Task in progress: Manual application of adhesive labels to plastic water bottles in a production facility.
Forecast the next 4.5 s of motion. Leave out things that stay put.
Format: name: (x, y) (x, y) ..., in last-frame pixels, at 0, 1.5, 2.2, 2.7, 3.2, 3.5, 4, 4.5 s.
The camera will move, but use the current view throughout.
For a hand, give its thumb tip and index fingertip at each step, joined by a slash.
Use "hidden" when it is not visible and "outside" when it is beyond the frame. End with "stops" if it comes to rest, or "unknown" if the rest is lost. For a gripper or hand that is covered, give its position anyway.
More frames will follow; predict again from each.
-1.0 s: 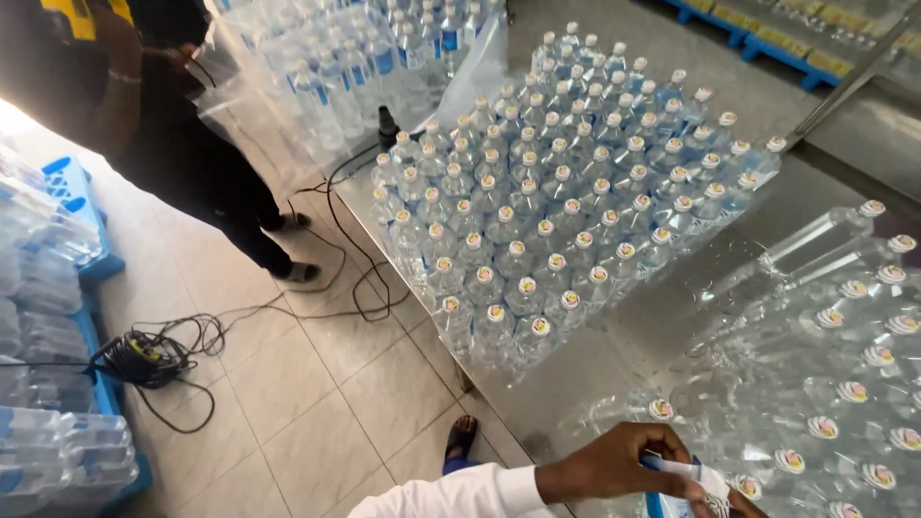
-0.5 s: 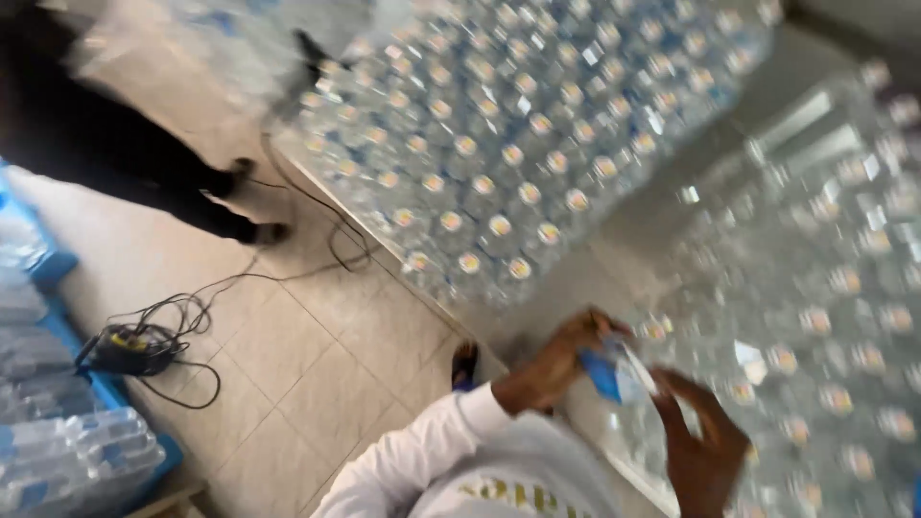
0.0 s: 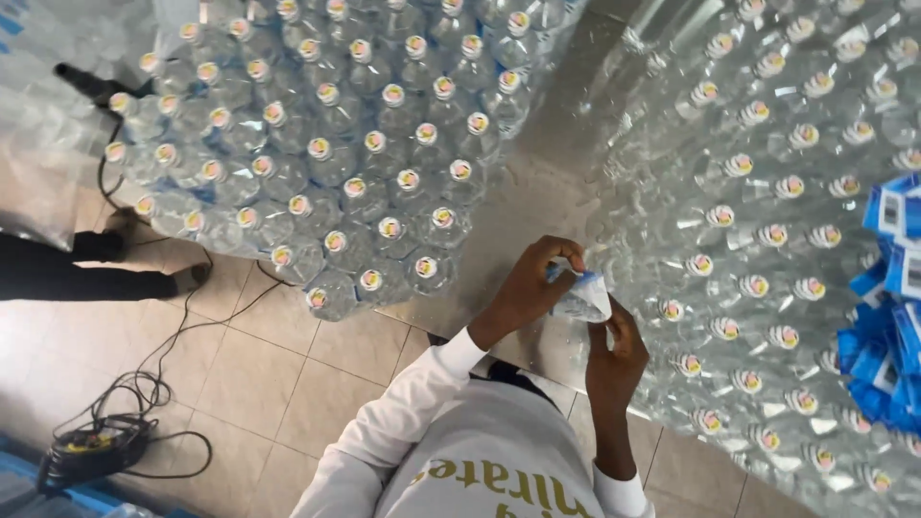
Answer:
left hand: (574, 272)/(579, 262) (573, 265)/(586, 256) (564, 276)/(580, 239) (558, 292)/(578, 249) (556, 290)/(567, 251) (552, 291)/(564, 255) (555, 295)/(558, 256) (542, 295)/(539, 290)
right hand: (595, 318)/(605, 299) (599, 318)/(607, 297) (602, 274)/(620, 241) (595, 301)/(603, 262) (599, 294)/(604, 263) (593, 298)/(601, 266) (557, 315)/(595, 268) (544, 307)/(592, 270)

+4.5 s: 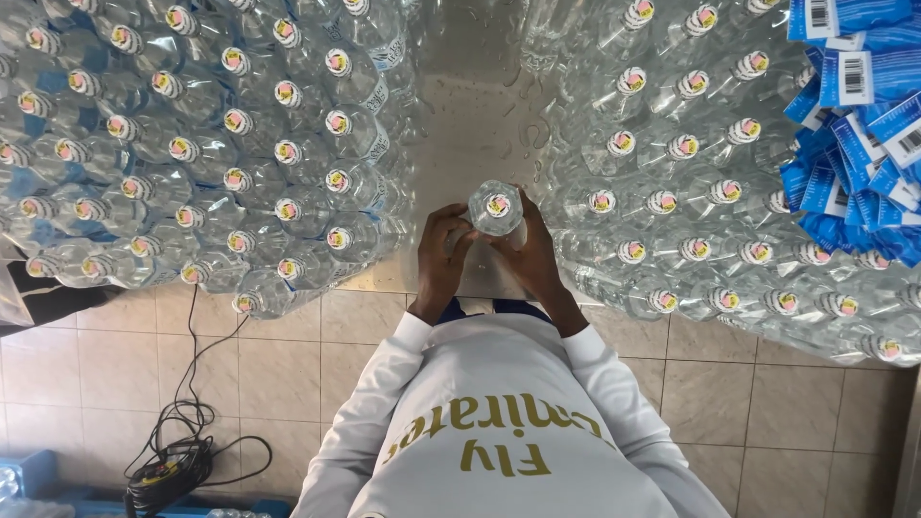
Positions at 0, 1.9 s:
clear plastic water bottle: (495, 216) outside
left hand: (472, 231)/(468, 226) (447, 284)/(451, 277)
right hand: (484, 239)/(521, 187) outside

